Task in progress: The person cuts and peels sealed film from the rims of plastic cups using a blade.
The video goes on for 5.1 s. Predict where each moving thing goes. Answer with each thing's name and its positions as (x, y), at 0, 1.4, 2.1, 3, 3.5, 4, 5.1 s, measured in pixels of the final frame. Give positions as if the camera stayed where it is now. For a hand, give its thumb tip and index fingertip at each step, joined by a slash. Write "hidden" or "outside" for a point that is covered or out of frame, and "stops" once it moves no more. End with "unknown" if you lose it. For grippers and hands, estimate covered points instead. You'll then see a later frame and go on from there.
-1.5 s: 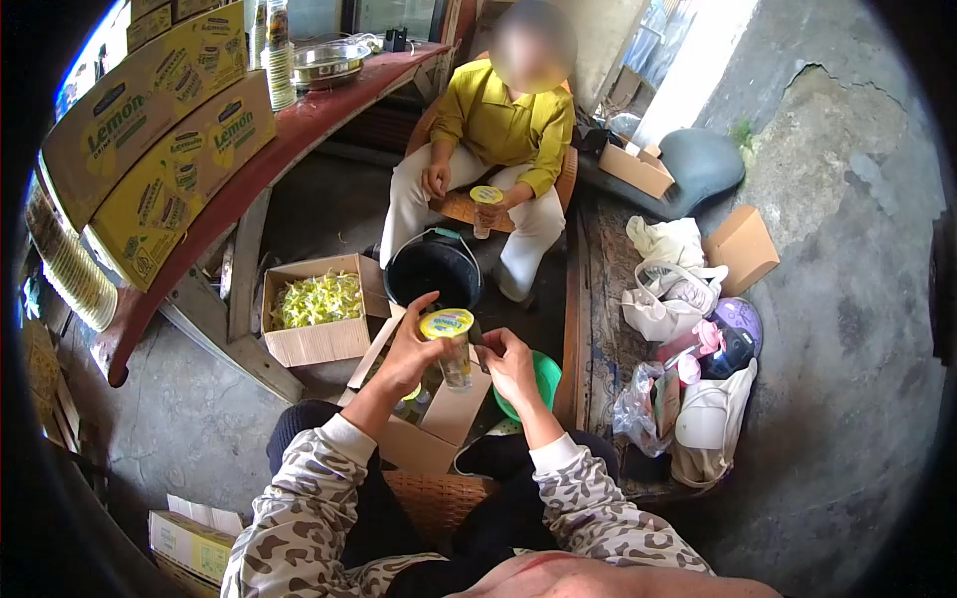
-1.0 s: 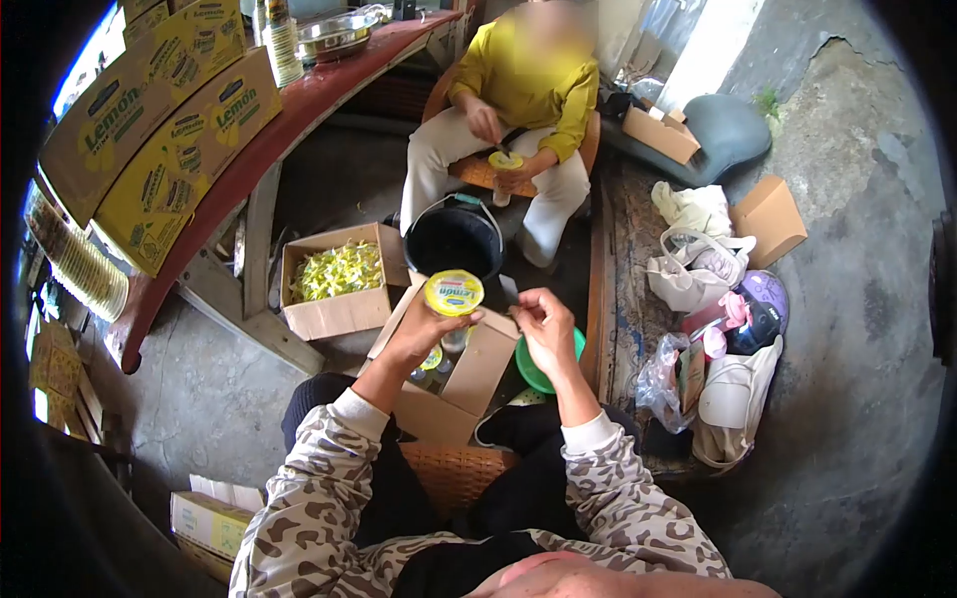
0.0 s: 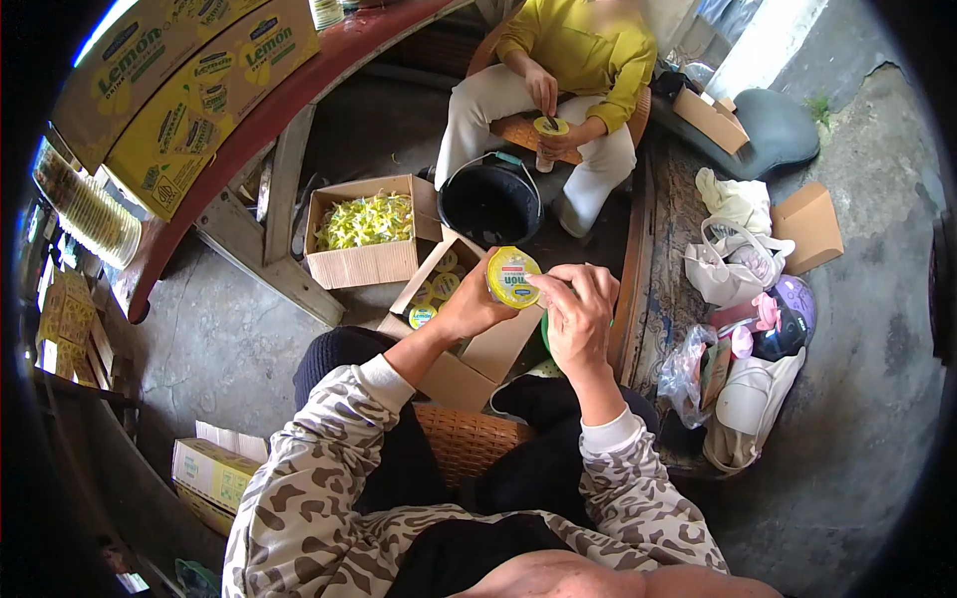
small metal cutter blade: (519, 275) (513, 282) (516, 281) (548, 271) (522, 260) (515, 261) (512, 270)
left hand: (517, 311)/(517, 256) (523, 314)/(515, 253) (524, 313)/(510, 251) (527, 309)/(518, 252) (531, 300)/(508, 253) (533, 298)/(499, 239) (532, 297)/(505, 251)
right hand: (549, 295)/(535, 278) (545, 296)/(529, 285) (544, 294)/(530, 284) (578, 281)/(564, 270) (539, 283)/(537, 266) (531, 284)/(527, 264) (531, 292)/(525, 273)

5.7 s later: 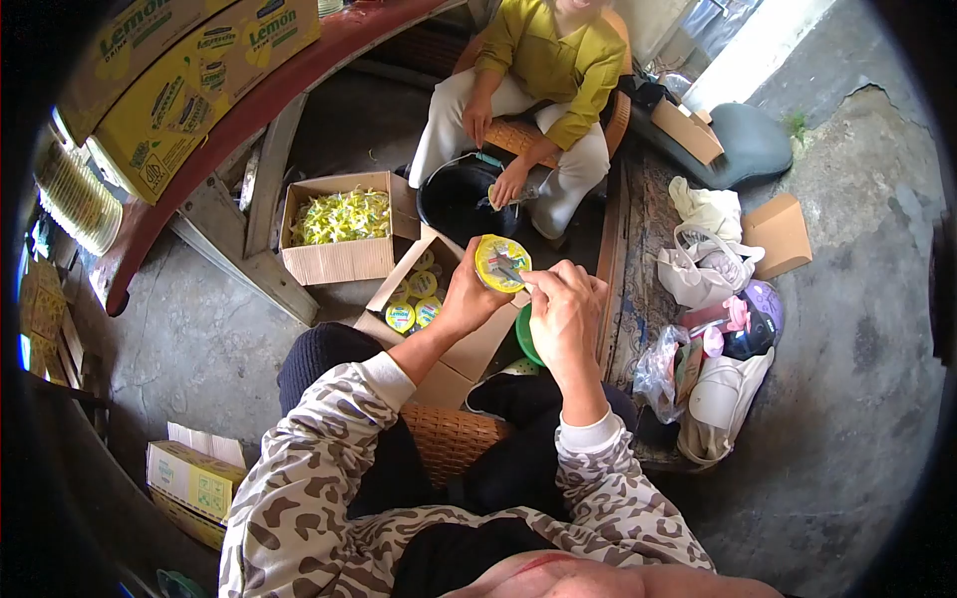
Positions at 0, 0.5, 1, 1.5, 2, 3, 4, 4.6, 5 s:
clear plastic cup with yellow film lid: (501, 268) (478, 231) (458, 218) (462, 230) (465, 225) (469, 215) (467, 213) (499, 190) (490, 212)
small metal cutter blade: (513, 271) (588, 262) (590, 255) (578, 261) (577, 269) hidden hidden (540, 294) (526, 295)
left hand: (517, 289)/(498, 245) (498, 249)/(480, 215) (475, 219)/(461, 203) (461, 242)/(450, 223) (458, 222)/(460, 208) (462, 212)/(461, 200) (452, 220)/(451, 205) (478, 218)/(484, 205) (497, 267)/(499, 224)
right hand: (535, 289)/(527, 276) (590, 276)/(590, 268) (588, 279)/(588, 271) (577, 284)/(576, 276) (572, 289)/(571, 281) (551, 300)/(546, 295) (549, 301)/(544, 295) (536, 301)/(531, 296) (529, 299)/(524, 296)

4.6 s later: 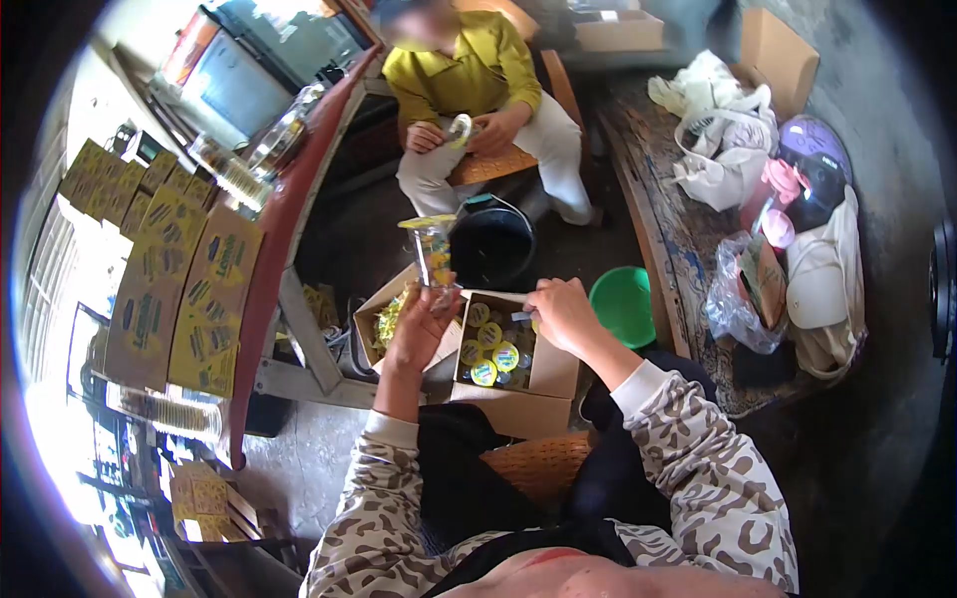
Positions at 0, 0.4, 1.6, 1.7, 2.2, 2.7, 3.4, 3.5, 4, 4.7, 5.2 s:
clear plastic cup with yellow film lid: (432, 254) (428, 280) (464, 301) (447, 295) (418, 300) (404, 292) (467, 319) stops
small metal cutter blade: (520, 315) (513, 321) (475, 293) (491, 273) (535, 354) (552, 376) stops
left hand: (424, 290)/(435, 270) (455, 322)/(448, 281) (487, 330)/(462, 296) (461, 314)/(454, 291) (444, 314)/(419, 288) (426, 306)/(398, 280) (489, 329)/(464, 300) (496, 332)/(469, 301) stops
right hand: (538, 316)/(532, 314) (532, 318)/(527, 317) (510, 295)/(490, 288) (521, 277)/(510, 269) (543, 355)/(543, 353) (544, 358)/(541, 346) (476, 319)/(474, 302) (483, 322)/(486, 307) (448, 308)/(455, 292) (608, 402)/(426, 288) (529, 471)/(412, 326)

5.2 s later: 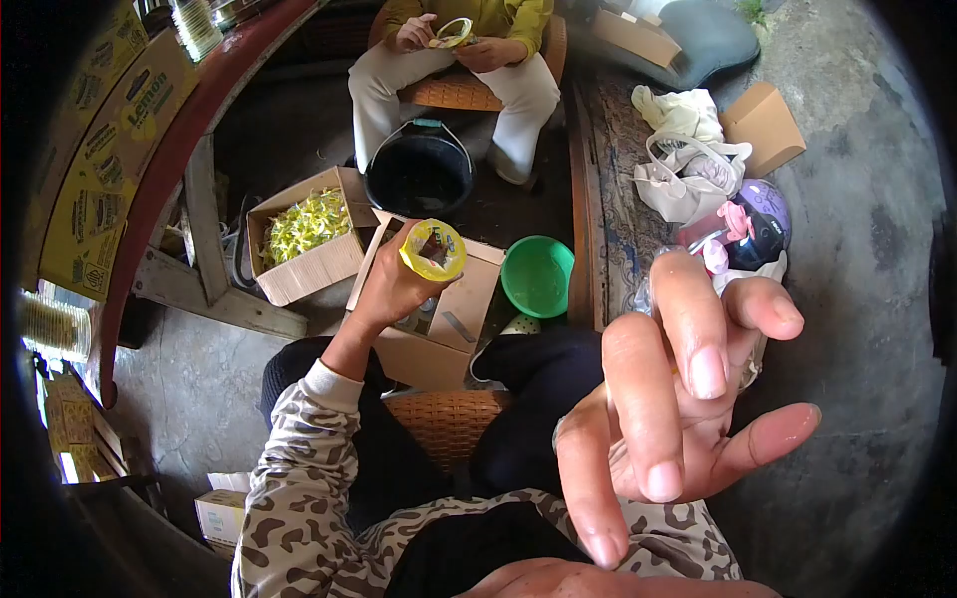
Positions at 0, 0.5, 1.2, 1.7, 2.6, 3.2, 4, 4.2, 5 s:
clear plastic cup with yellow film lid: (432, 253) (431, 253) (396, 231) (395, 227) (391, 214) (394, 219) (450, 257) (452, 256) (478, 242)
left hand: (458, 276)/(439, 233) (458, 277)/(439, 235) (428, 251)/(403, 215) (418, 242)/(401, 212) (412, 233)/(394, 202) (412, 235)/(387, 211) (468, 276)/(453, 243) (472, 272)/(455, 240) (484, 258)/(469, 228)
right hand: (806, 415)/(794, 270) (803, 438)/(790, 274) (531, 226)/(537, 223) (526, 291)/(532, 289) (539, 266)/(542, 267) (427, 191)/(435, 182) (462, 241)/(470, 237) (465, 227)/(474, 229) (508, 197)/(500, 210)

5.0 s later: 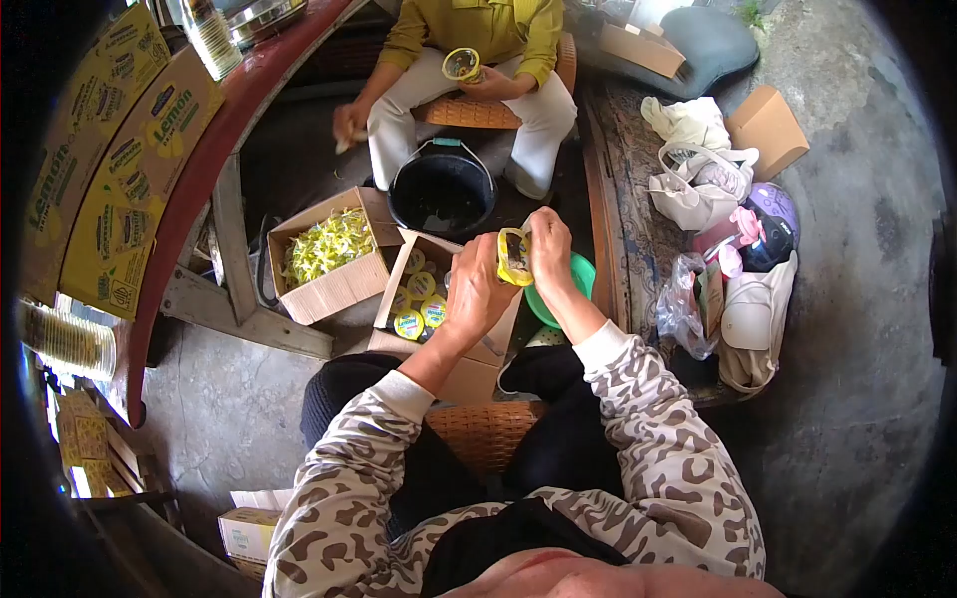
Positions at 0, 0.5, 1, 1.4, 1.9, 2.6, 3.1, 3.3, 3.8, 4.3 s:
clear plastic cup with yellow film lid: (513, 257) (483, 266) (487, 279) (488, 288) (491, 288) (497, 279) (496, 285) (494, 291) (499, 278) (507, 273)
peeled scrap of lid film: hidden (520, 230) (510, 251) hidden hidden (494, 243) (507, 257) (507, 255) (508, 248) (511, 228)
left hand: (518, 273)/(504, 244) (494, 288)/(468, 243) (504, 298)/(487, 249) (501, 305)/(487, 265) (504, 309)/(489, 270) (508, 302)/(492, 257) (513, 316)/(492, 265) (509, 323)/(500, 282) (515, 304)/(501, 263) (523, 293)/(507, 257)
right hand: (538, 213)/(529, 226) (523, 216)/(517, 220) (492, 258)/(505, 249) (491, 271)/(503, 257) (488, 274)/(495, 263) (496, 241)/(506, 244) (487, 273)/(493, 257) (485, 275)/(490, 264) (487, 248)/(489, 251) (515, 219)/(515, 228)

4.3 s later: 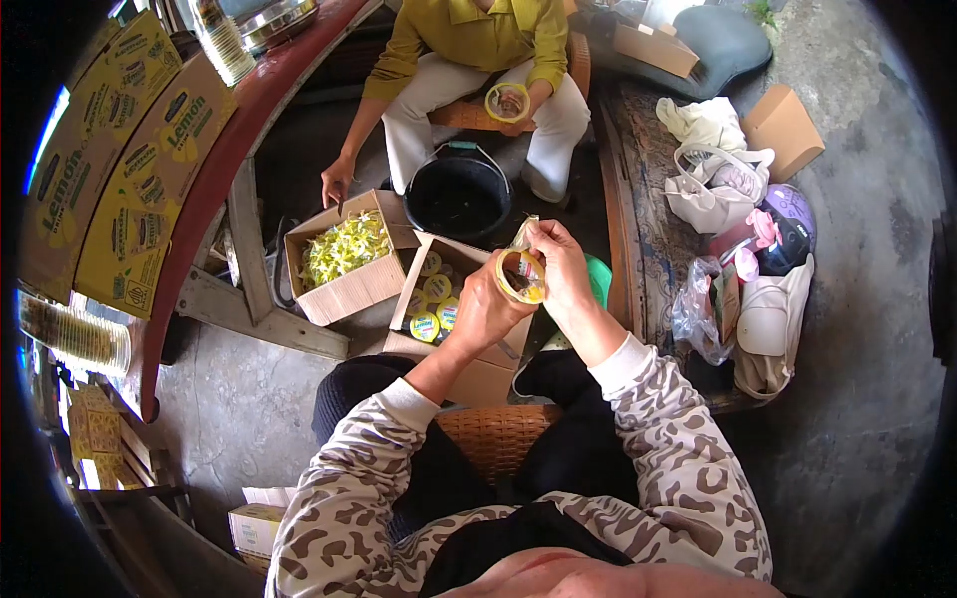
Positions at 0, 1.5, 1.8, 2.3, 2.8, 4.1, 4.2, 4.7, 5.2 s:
clear plastic cup with yellow film lid: (520, 277) (507, 288) (508, 287) (519, 307) (494, 279) (503, 266) (501, 267) (496, 282) (443, 232)
peeled scrap of lid film: (525, 232) hidden hidden (597, 192) (542, 234) hidden hidden hidden hidden
left hand: (537, 297)/(520, 260) (526, 310)/(509, 271) (527, 309)/(512, 276) (527, 320)/(512, 279) (517, 298)/(483, 260) (515, 275)/(497, 254) (513, 276)/(495, 254) (504, 298)/(491, 269) (474, 249)/(438, 220)
right hand: (529, 222)/(529, 232) (502, 276)/(511, 261) (504, 275)/(514, 262) (603, 184)/(594, 199) (537, 226)/(523, 235) (507, 242)/(516, 247) (504, 242)/(514, 246) (497, 262)/(512, 255) (513, 284)/(517, 283)

